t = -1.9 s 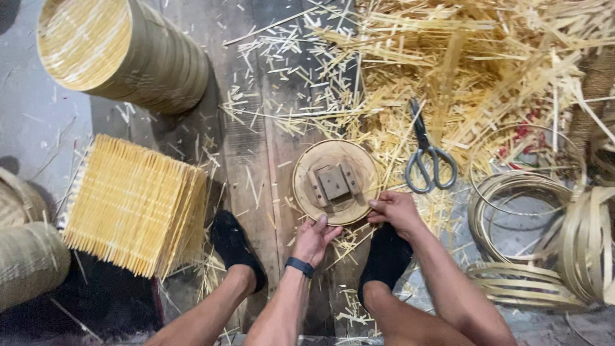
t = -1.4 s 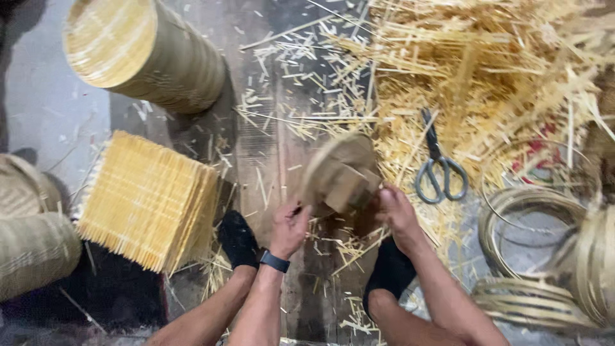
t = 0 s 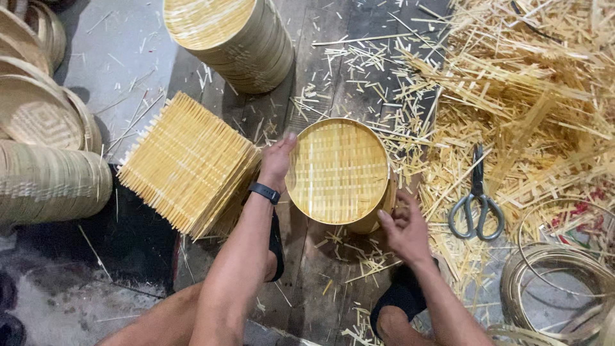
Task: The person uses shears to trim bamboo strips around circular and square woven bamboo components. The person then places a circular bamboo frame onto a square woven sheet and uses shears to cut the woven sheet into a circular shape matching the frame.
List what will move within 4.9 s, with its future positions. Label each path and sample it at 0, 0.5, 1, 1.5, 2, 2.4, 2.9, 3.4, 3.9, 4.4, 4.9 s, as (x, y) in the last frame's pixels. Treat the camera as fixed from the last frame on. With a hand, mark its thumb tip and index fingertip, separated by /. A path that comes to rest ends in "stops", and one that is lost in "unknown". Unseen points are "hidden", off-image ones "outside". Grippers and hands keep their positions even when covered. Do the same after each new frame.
round wooden mold with handle: (365, 217) (377, 205) (388, 192) (388, 192) (388, 192) (388, 192) (388, 192) (388, 192) (388, 192) (388, 192) hidden
round woven bamboo tray: (337, 171) (369, 189) (393, 132) outside outside (228, 1) stops
woven bamboo sheet: (183, 163) (183, 163) (183, 163) (183, 163) (183, 163) (183, 163) (202, 161) (193, 154) (201, 163) (191, 150) (351, 176)
left hand: (294, 136)/(295, 138) (348, 147)/(341, 142) (347, 170)/(351, 163) (225, 47)/(237, 28) (221, 47)/(233, 27) (245, 192)/(209, 149) (235, 194)/(209, 165) (209, 180)/(210, 171) (221, 188)/(191, 173) (151, 178)/(147, 181) (291, 181)/(289, 176)
right hand: (386, 215)/(401, 194) (407, 240)/(402, 241) (413, 242)/(417, 238) (412, 242)/(417, 239) (413, 242)/(418, 238) (414, 241)/(418, 237) (414, 243)/(419, 239) (417, 242)/(420, 239) (417, 245)/(421, 243) (418, 245)/(423, 241) (454, 225)/(435, 224)

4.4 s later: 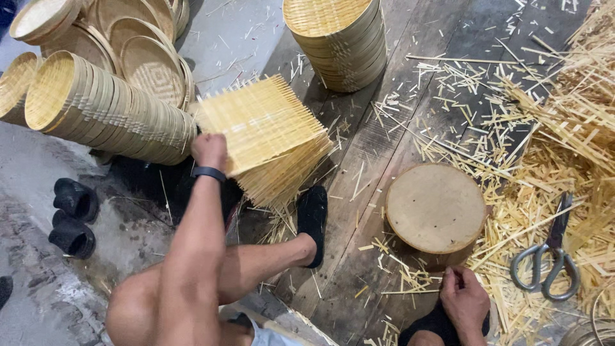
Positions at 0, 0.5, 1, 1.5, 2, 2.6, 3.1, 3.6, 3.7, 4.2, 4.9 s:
woven bamboo sheet: (258, 125) (400, 181) (425, 210) (426, 206) (448, 219) stops
thin circular bamboo frame: outside outside outside outside outside outside (430, 323) (444, 214) (443, 218) (447, 231) (447, 215)
left hand: (218, 140)/(214, 141) (343, 170)/(342, 166) (382, 197)/(380, 186) (393, 193)/(381, 173) (433, 183)/(433, 171) (479, 196)/(452, 254) (405, 166)/(396, 223) (376, 143)/(383, 160) (385, 149)/(385, 167) (404, 169)/(401, 182) (397, 167)/(396, 171)
right hand: (448, 271)/(454, 269) (493, 259)/(472, 253) (467, 242)/(468, 245) (571, 309)/(595, 303) outside (461, 271)/(476, 267) (403, 225)/(416, 221) (481, 246)/(496, 245) (557, 219)/(563, 210) (548, 225)/(533, 249) (510, 239)/(519, 236)

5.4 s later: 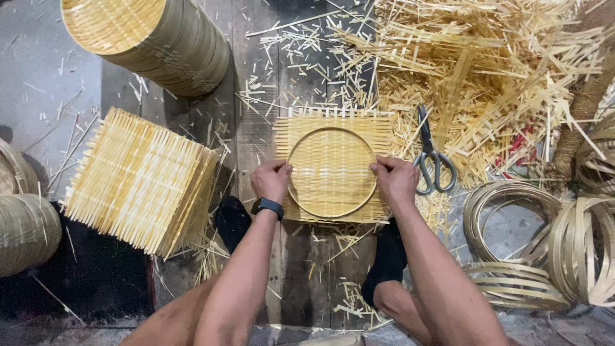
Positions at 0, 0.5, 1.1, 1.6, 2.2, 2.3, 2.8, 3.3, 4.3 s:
left hand: (288, 166)/(284, 162) (289, 157)/(284, 157) (287, 158)/(284, 156) (290, 171)/(282, 167) (327, 129)/(327, 130) (327, 125)/(327, 125) (329, 122)/(329, 125) (332, 123)/(322, 138) (331, 151)/(313, 139)
right hand: (374, 165)/(379, 158) (377, 158)/(383, 152) (375, 162)/(380, 158) (358, 175)/(377, 149) (304, 216)/(306, 179) (305, 214)/(310, 176) (346, 128)/(352, 143) (353, 127)/(352, 148) (418, 173)/(432, 163)

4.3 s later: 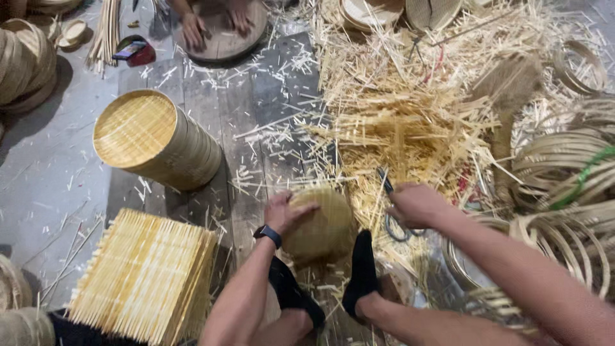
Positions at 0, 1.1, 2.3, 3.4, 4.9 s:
round wooden mold with handle: (319, 229) (319, 225) (318, 236) (319, 250) (310, 245)
woven bamboo sheet: (318, 221) (323, 216) (319, 232) (318, 245) (310, 239)
grey-handled metal shears: (396, 207) (382, 235) (364, 242) (353, 235) (357, 237)
left hand: (314, 209)/(299, 203) (329, 245)/(318, 209) (338, 245)/(321, 225) (328, 279)/(333, 248) (332, 247)/(308, 226)
right hand: (386, 212)/(396, 203) (392, 255)/(391, 244) (368, 247)/(382, 242) (362, 237)/(376, 230) (367, 236)/(377, 229)

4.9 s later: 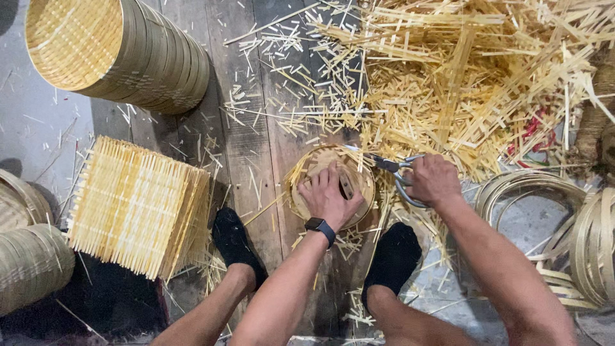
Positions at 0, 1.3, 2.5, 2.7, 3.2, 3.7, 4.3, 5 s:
round wooden mold with handle: (332, 186) (334, 191) (334, 193) (337, 198) (336, 196) (349, 202) (348, 197) (344, 198)
woven bamboo sheet: (332, 186) (334, 191) (334, 193) (337, 198) (336, 196) (349, 202) (348, 197) (344, 198)
grey-handled metal shears: (395, 169) (386, 172) (398, 176) (386, 172) (447, 142) (440, 227) (459, 160) (444, 165)
left hand: (360, 192)/(333, 162) (356, 195)/(320, 165) (350, 218)/(354, 176) (346, 223)/(359, 184) (356, 210)/(361, 183) (362, 179)/(355, 153) (365, 163)/(358, 149) (337, 144)/(335, 146)
right hand: (407, 176)/(423, 167) (388, 185)/(414, 169) (405, 181)/(424, 181) (399, 178)/(413, 178) (441, 164)/(472, 163) (441, 234)/(450, 233) (448, 179)/(460, 170) (380, 199)/(388, 200)

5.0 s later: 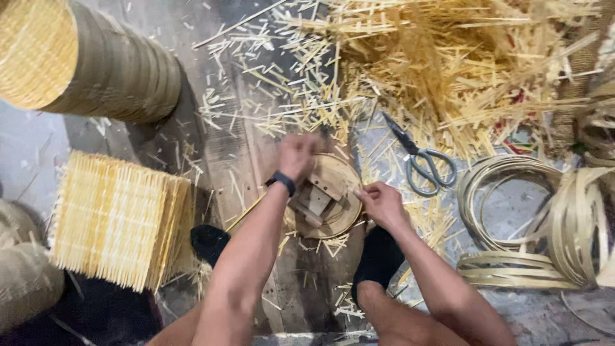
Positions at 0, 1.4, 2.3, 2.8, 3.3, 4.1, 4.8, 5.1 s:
round wooden mold with handle: (323, 196) (312, 190) (344, 177) (379, 181) (410, 167) (420, 162) stops
woven bamboo sheet: (323, 196) (309, 192) (328, 168) (288, 180) (274, 179) outside (3, 49) (2, 48)
thin circular bamboo frame: (323, 196) (309, 192) (328, 168) (288, 180) (274, 179) outside (3, 49) (2, 48)
left hand: (312, 143)/(310, 145) (296, 222)/(297, 221) (311, 193)/(309, 177) (247, 157)/(257, 167) (325, 170)/(307, 152) (58, 106)/(55, 74) (65, 106)/(62, 73) (65, 107)/(63, 72)
right hand: (357, 194)/(365, 194) (345, 206)/(352, 210) (345, 190)/(345, 172) (389, 187)/(394, 167) (397, 178)/(438, 140) (407, 173)/(449, 140) (408, 171)/(449, 137) (408, 170)/(453, 134)

